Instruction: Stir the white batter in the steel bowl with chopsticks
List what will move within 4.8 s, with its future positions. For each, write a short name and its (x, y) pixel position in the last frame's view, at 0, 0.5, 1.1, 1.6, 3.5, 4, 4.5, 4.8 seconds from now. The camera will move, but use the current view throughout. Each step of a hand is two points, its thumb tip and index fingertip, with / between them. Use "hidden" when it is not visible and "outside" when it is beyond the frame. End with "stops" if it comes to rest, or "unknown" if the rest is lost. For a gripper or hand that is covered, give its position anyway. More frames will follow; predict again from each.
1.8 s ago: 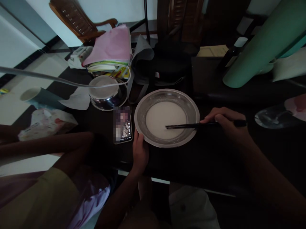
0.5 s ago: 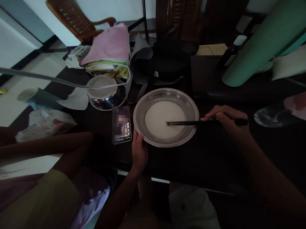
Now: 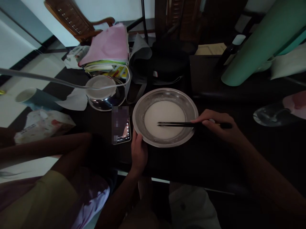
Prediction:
pair of black chopsticks: (195, 125) (205, 121) (197, 122) (206, 124) (198, 121) (206, 125) (198, 121) (196, 125)
right hand: (204, 120)/(197, 122) (208, 115)/(201, 118) (204, 119)/(198, 122) (209, 115)/(202, 119) (205, 118)/(199, 121) (209, 116)/(202, 119) (205, 118)/(199, 121) (205, 120)/(198, 122)

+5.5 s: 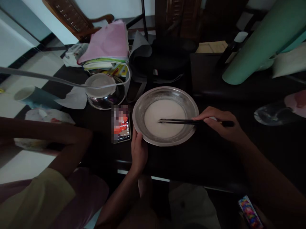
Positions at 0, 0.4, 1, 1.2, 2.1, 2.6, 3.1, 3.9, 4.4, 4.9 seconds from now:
pair of black chopsticks: (196, 122) (201, 120) (196, 122) (207, 123) (201, 119) (205, 125) (195, 125) (196, 124) (205, 123) (200, 126)
right hand: (205, 118)/(198, 121) (207, 116)/(199, 119) (205, 118)/(198, 120) (209, 114)/(202, 117) (208, 116)/(200, 119) (208, 116)/(201, 120) (204, 121)/(197, 122) (204, 121)/(197, 123) (211, 115)/(202, 118) (206, 118)/(197, 122)

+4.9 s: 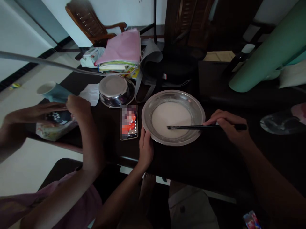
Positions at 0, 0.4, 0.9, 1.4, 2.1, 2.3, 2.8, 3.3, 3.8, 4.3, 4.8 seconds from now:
pair of black chopsticks: (207, 127) (204, 128) (204, 123) (208, 127) (207, 125) (200, 125) (208, 124) (200, 125) (212, 123) (203, 128) (202, 122)
left hand: (148, 129)/(147, 118) (148, 129)/(147, 118) (148, 129)/(147, 118) (149, 129)/(149, 119) (150, 126)/(148, 116) (146, 120)/(143, 110) stops

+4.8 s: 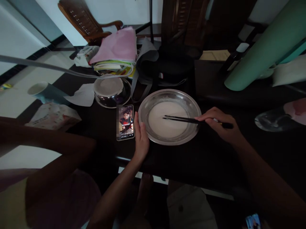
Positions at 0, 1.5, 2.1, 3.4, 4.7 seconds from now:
pair of black chopsticks: (198, 122) (203, 121) (196, 125) (205, 126) (207, 124)

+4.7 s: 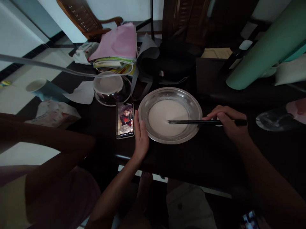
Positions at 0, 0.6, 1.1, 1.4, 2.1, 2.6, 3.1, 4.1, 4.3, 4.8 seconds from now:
pair of black chopsticks: (207, 122) (200, 119) (206, 124) (208, 123) (208, 121) (197, 124) (204, 120) (197, 120) (207, 123) (196, 122)
right hand: (212, 114)/(203, 118) (208, 117)/(201, 119) (210, 115)/(203, 120) (212, 113)/(204, 118) (212, 114)/(204, 118) (206, 118)/(199, 121) (210, 115)/(202, 118) (206, 118)/(199, 119) (212, 113)/(204, 117) (206, 119)/(198, 120)

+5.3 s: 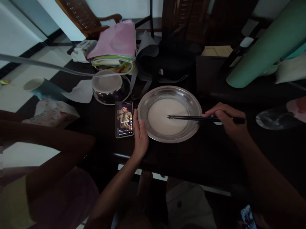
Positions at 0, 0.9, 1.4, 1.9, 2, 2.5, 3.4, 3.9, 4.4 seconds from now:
pair of black chopsticks: (206, 119) (197, 122) (201, 117) (207, 122) (197, 122) (200, 118) (203, 123) (197, 119) (208, 119)
right hand: (212, 112)/(203, 115) (207, 116)/(199, 118) (209, 114)/(201, 116) (212, 112)/(203, 115) (206, 117)/(199, 118) (208, 114)/(200, 117) (210, 114)/(202, 116) (206, 116)/(199, 118) (212, 112)/(204, 115)

